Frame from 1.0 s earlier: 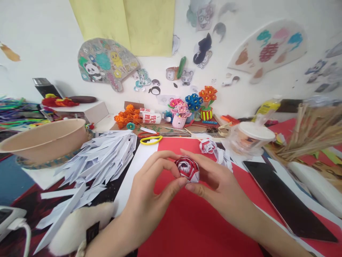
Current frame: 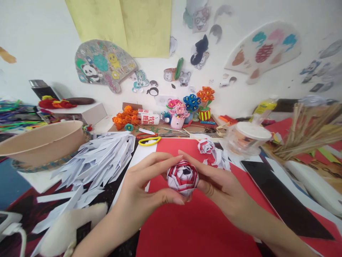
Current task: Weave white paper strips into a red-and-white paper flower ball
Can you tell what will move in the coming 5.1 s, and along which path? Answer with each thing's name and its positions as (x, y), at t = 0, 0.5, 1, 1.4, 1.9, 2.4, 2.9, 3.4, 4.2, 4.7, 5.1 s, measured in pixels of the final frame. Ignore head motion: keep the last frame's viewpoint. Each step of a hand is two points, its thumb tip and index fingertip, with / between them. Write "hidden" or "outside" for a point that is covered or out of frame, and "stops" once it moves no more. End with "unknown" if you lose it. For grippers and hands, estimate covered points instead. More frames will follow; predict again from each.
left hand: (191, 203)/(190, 160) (173, 181)/(180, 180) (175, 178)/(178, 181) (171, 176)/(176, 190) (178, 183)/(180, 192) (178, 182)/(181, 190) (177, 182)/(180, 191) (179, 183)/(186, 195) (178, 178)/(180, 186) (179, 176)/(182, 188) (176, 175)/(176, 180)
right hand: (192, 180)/(177, 153) (190, 177)/(181, 149) (188, 183)/(180, 151) (184, 183)/(176, 155) (182, 176)/(169, 159) (186, 178)/(172, 160) (188, 184)/(175, 162) (189, 185)/(179, 161) (185, 183)/(173, 155) (185, 181)/(174, 153) (183, 192)/(174, 153)

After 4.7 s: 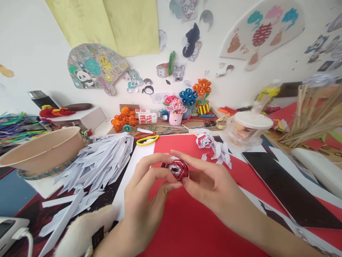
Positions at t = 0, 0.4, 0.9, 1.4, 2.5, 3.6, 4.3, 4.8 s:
left hand: (172, 174)/(174, 186) (169, 173)/(168, 179) (172, 172)/(168, 165) (180, 183)/(175, 155) (173, 175)/(174, 148) (174, 180)/(173, 161) (164, 186)/(178, 190) (172, 180)/(175, 184)
right hand: (177, 179)/(167, 151) (175, 190)/(167, 152) (173, 184)/(163, 157) (179, 178)/(170, 147) (181, 176)/(175, 144) (188, 171)/(181, 139) (186, 172)/(176, 144) (196, 171)/(179, 147)

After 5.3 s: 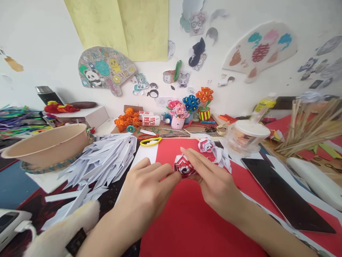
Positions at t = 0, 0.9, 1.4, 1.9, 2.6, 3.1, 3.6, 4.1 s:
red-and-white paper flower ball: (184, 166) (189, 172) (189, 177) (185, 177) (186, 177) (186, 166) (184, 171) (170, 155)
left hand: (176, 173)/(177, 183) (183, 179)/(188, 184) (182, 179)/(188, 188) (180, 176)/(183, 184) (181, 176)/(183, 185) (180, 173)/(177, 156) (190, 190)/(183, 159) (166, 160)/(165, 147)
right hand: (202, 172)/(182, 150) (186, 171)/(172, 161) (185, 175)/(170, 166) (188, 171)/(169, 161) (186, 172)/(168, 159) (191, 174)/(179, 148) (182, 187)/(175, 152) (173, 164)/(166, 138)

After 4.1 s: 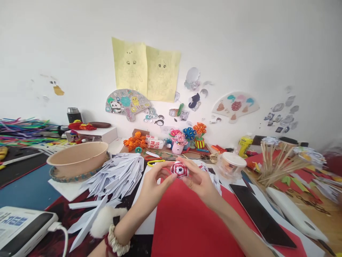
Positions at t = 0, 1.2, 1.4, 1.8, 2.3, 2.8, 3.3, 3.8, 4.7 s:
red-and-white paper flower ball: (180, 171) (184, 177) (184, 174) (181, 174) (179, 178) (176, 180) (179, 183) (182, 181) (187, 185)
left hand: (177, 174)/(175, 166) (178, 179)/(178, 173) (177, 176)/(177, 171) (178, 179)/(174, 166) (173, 185)/(179, 171) (178, 184)/(181, 169) (182, 189)/(182, 175) (181, 189)/(182, 174) (185, 187)/(187, 179)
right hand: (182, 177)/(177, 159) (185, 178)/(178, 174) (191, 173)/(180, 174) (188, 168)/(176, 171) (172, 182)/(176, 163) (181, 174)/(171, 177) (181, 168)/(172, 176) unknown

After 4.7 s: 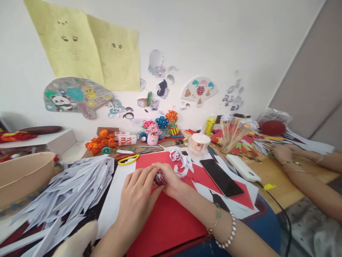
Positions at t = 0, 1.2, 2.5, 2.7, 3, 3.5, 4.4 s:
red-and-white paper flower ball: (159, 178) (158, 175) (163, 172) (165, 168) (160, 175) (155, 169) (152, 170)
left hand: (158, 181)/(159, 171) (160, 180)/(158, 169) (157, 179)/(156, 168) (156, 178)/(154, 165) (154, 179)/(155, 170) (148, 175)/(150, 165) (152, 178)/(149, 160)

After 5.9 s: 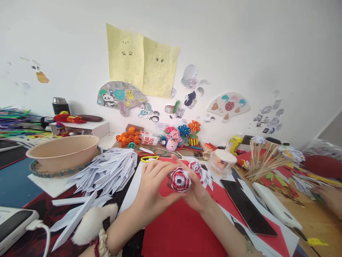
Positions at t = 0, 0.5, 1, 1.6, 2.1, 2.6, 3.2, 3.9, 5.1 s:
red-and-white paper flower ball: (180, 180) (178, 179) (181, 181) (172, 175) (180, 176) (180, 181) (181, 182) (180, 179) (180, 173)
left hand: (186, 191)/(180, 169) (184, 187)/(177, 168) (183, 194)/(180, 164) (181, 186)/(170, 167) (165, 169)/(168, 170) (172, 182)/(174, 180) (173, 183)/(173, 183) (172, 181)/(171, 185) (171, 179)/(176, 178)
right hand: (186, 170)/(173, 156) (190, 175)/(168, 166) (190, 180)/(174, 164) (180, 169)/(165, 169) (182, 159)/(170, 174) (176, 166)/(173, 183) (176, 167)/(175, 179) (179, 166)/(169, 174) (183, 161)/(172, 167)

